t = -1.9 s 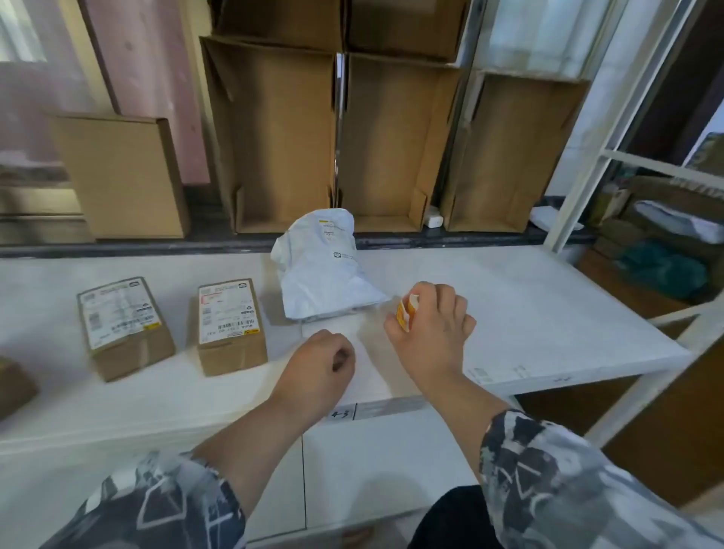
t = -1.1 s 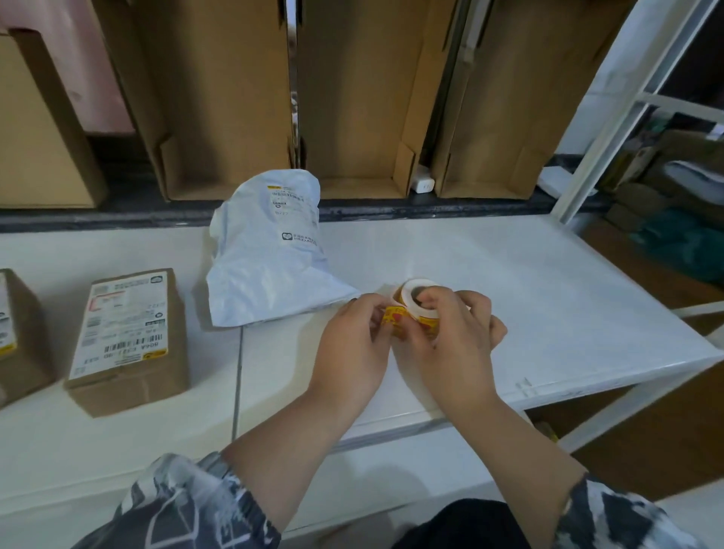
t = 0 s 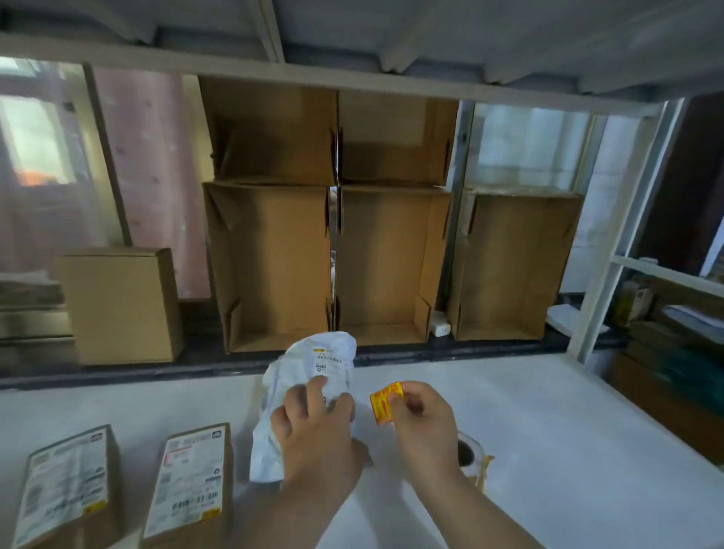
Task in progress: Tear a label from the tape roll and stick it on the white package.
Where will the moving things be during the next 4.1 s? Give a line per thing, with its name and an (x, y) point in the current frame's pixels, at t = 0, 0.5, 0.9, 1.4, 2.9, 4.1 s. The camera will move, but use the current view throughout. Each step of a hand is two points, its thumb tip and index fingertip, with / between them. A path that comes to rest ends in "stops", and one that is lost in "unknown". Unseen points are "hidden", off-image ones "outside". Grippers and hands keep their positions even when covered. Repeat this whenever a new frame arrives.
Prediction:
white plastic mailer package: (303, 391) (308, 388) (301, 386) (317, 383) (317, 379) (315, 391)
yellow and red sticker label: (387, 403) (341, 444) (313, 421) (321, 422) (318, 410) (321, 413)
left hand: (363, 447)/(348, 411) (249, 441)/(288, 406) (282, 435)/(294, 373) (305, 416)/(318, 377) (311, 424)/(312, 410) (382, 490)/(399, 442)
right hand: (395, 397)/(391, 393) (349, 433)/(346, 435) (320, 410)/(317, 412) (335, 408)/(328, 409) (338, 417)/(330, 405) (450, 492)/(446, 464)

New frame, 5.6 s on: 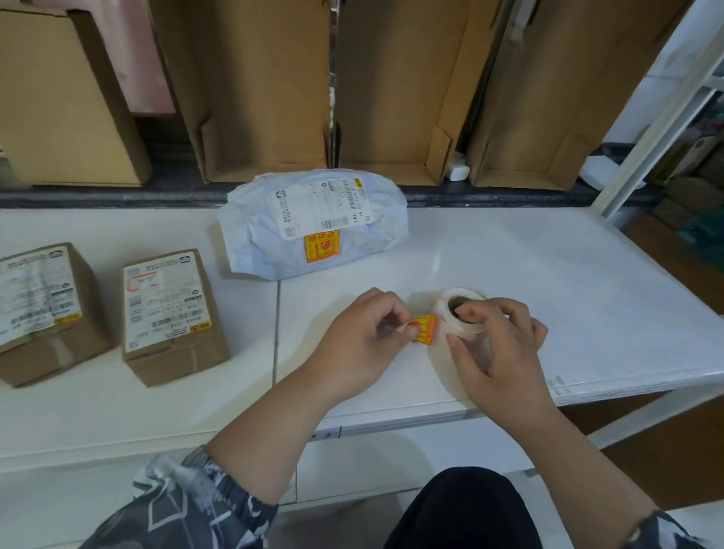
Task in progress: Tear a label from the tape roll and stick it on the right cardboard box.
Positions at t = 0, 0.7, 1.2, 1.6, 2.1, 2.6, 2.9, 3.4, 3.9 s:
small cardboard box with red-stamped shipping label: (172, 316) (172, 316) (158, 295) (183, 328) (211, 314) (216, 305) (232, 301) (234, 304) (236, 306)
yellow and red sticker label: (422, 329) (251, 311) (236, 312) (223, 349) (212, 306) (207, 307) (216, 304) (220, 306) (225, 309)
left hand: (410, 328)/(403, 330) (246, 328)/(234, 305) (197, 340)/(172, 305) (168, 386)/(165, 344) (163, 326)/(171, 301) (158, 309)/(160, 286) (157, 302)/(179, 288) (194, 304)/(185, 287) (193, 311)/(202, 305)
right hand: (453, 342)/(456, 316) (237, 334)/(233, 297) (239, 300)/(242, 307) (221, 346)/(233, 341) (208, 302)/(206, 312) (213, 287)/(206, 304) (221, 291)/(221, 301) (221, 292)/(225, 303) (228, 298)/(231, 291)

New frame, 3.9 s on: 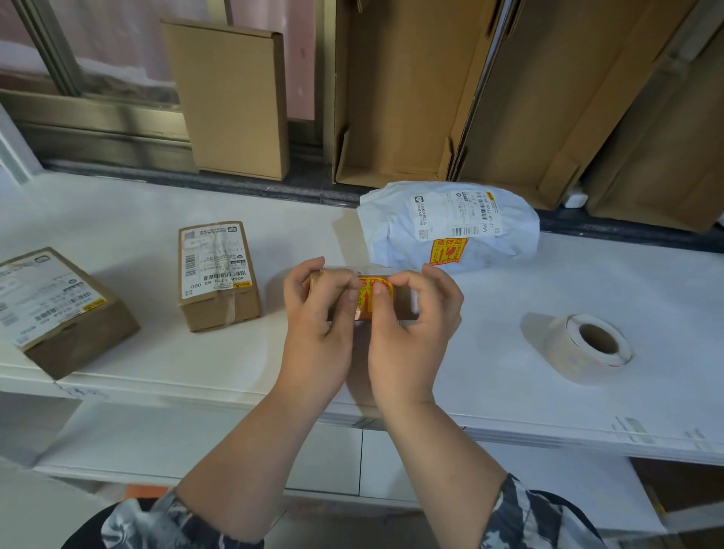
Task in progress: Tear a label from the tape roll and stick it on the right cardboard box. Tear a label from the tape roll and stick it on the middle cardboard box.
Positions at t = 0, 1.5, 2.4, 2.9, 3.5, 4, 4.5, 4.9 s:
roll of yellow labels: (588, 348) (588, 348) (584, 338) (577, 356) (582, 360) (616, 367) hidden hidden
small cardboard box with red-stamped shipping label: (376, 297) (301, 262) (311, 251) stops
small taped cardboard box with shipping label: (218, 275) (218, 275) (218, 275) (218, 275) (218, 275) (218, 275) (218, 275) (172, 250)
yellow and red sticker label: (372, 298) (301, 284) (312, 270) stops
yellow and red sticker label: hidden hidden hidden hidden hidden (452, 321) (287, 313) (226, 308)
left hand: (349, 295)/(361, 291) (269, 288)/(250, 253) (471, 359)/(494, 352) (559, 373)/(544, 322) (529, 353)/(530, 342) (432, 346)/(447, 335) (247, 335)/(251, 324) (188, 272)/(168, 239)
right hand: (378, 288)/(386, 283) (319, 289)/(321, 271) (556, 346)/(600, 335) (576, 390)/(571, 354) (582, 392)/(573, 356) (473, 332)/(483, 312) (291, 301)/(299, 290) (232, 298)/(231, 285)

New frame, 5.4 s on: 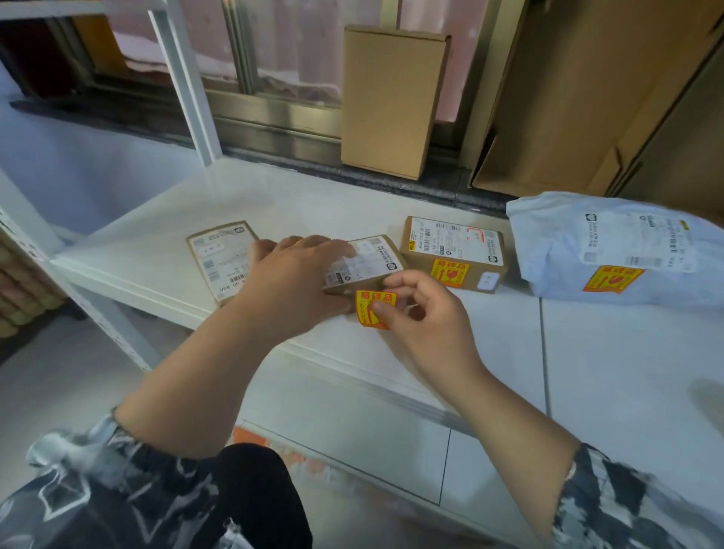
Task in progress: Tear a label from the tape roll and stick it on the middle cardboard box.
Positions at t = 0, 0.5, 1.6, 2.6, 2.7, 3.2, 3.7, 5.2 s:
small taped cardboard box with shipping label: (353, 268) (371, 286) (370, 286) (371, 287) (371, 286) (371, 286) (370, 285) (367, 281)
yellow and red sticker label: (376, 308) (385, 322) (381, 322) (384, 320) (384, 320) (380, 320) (380, 320) (373, 307)
left hand: (362, 300)/(351, 249) (360, 319)/(366, 280) (361, 311)/(358, 293) (364, 312)/(360, 295) (364, 312)/(360, 295) (363, 312)/(359, 295) (363, 312)/(359, 294) (350, 317)/(346, 284)
right hand: (376, 305)/(385, 284) (385, 319)/(389, 309) (385, 312)/(391, 300) (391, 313)/(401, 310) (391, 313)/(400, 311) (396, 307)/(403, 311) (397, 307)/(404, 311) (390, 316)/(387, 308)

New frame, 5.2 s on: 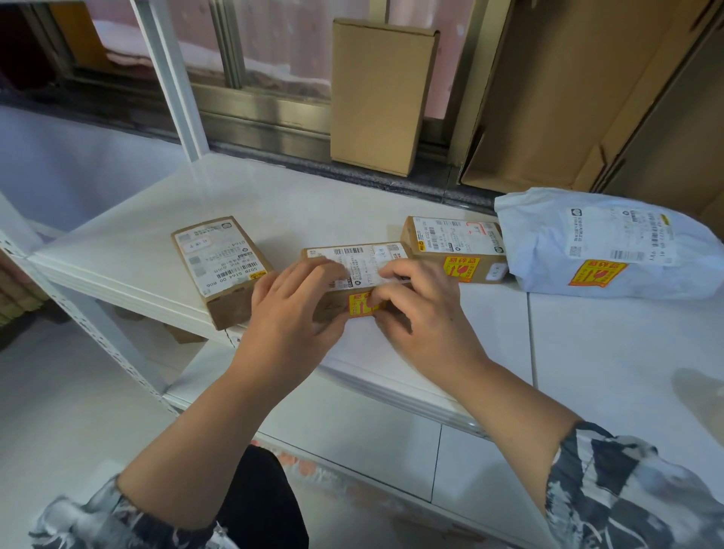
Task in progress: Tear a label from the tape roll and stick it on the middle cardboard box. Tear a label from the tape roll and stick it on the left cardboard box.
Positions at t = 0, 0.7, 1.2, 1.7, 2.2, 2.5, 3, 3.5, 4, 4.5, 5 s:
roll of yellow labels: hidden hidden outside outside outside (722, 407) outside hidden hidden hidden hidden
small taped cardboard box with shipping label: (358, 277) (355, 231) stops
small brown cardboard box with shipping label: (222, 269) (228, 256) (265, 262) (300, 268) (340, 274) (340, 274) (340, 274) (340, 274) (231, 267) (232, 258) (232, 258)
yellow and red sticker label: (363, 303) (352, 250) stops
yellow and red sticker label: hidden hidden hidden hidden (658, 386) (654, 386) (558, 358) (409, 336) (277, 297) (247, 291) (248, 289)
left hand: (341, 313)/(337, 280) (252, 289)/(240, 270) (293, 325)/(286, 300) (601, 401)/(620, 399) (668, 438)/(661, 346) (685, 421)/(655, 357) (544, 384)/(556, 385) (404, 369)/(399, 360) (221, 312)/(222, 285) (213, 287)/(223, 263) (220, 292)/(230, 266)
right hand: (381, 312)/(378, 303) (363, 292)/(370, 261) (499, 366)/(497, 339) outside (684, 433)/(698, 402) (688, 423)/(695, 405) (671, 432)/(691, 408) (404, 326)/(404, 313) (285, 286)/(278, 283) (257, 281)/(251, 273) (255, 280)/(264, 271)

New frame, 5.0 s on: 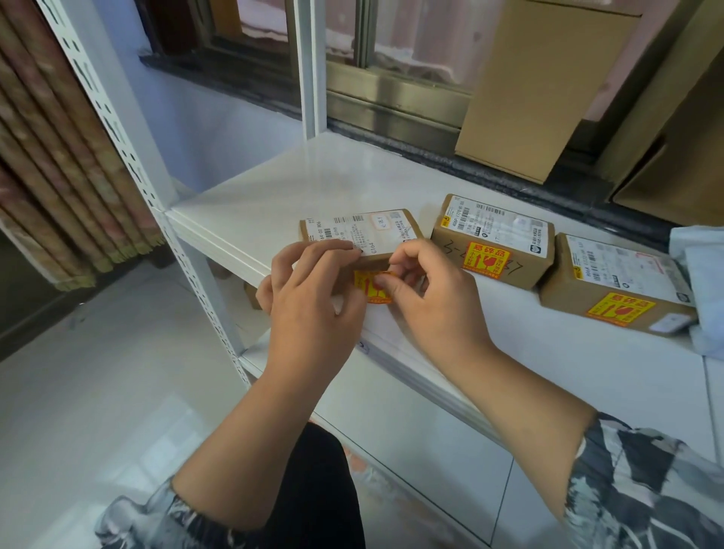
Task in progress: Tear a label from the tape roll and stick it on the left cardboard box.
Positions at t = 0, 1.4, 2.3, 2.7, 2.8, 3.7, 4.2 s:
left hand: (346, 284)/(358, 258) (359, 265)/(358, 258) (357, 270)/(357, 257) (364, 286)/(354, 259) (368, 285)/(354, 259) (359, 266)/(355, 258) (344, 265)/(354, 254)
right hand: (380, 278)/(393, 269) (380, 270)/(399, 270) (396, 268)/(403, 255) (380, 283)/(391, 258) (382, 283)/(390, 257) (399, 260)/(394, 252) (424, 269)/(393, 251)

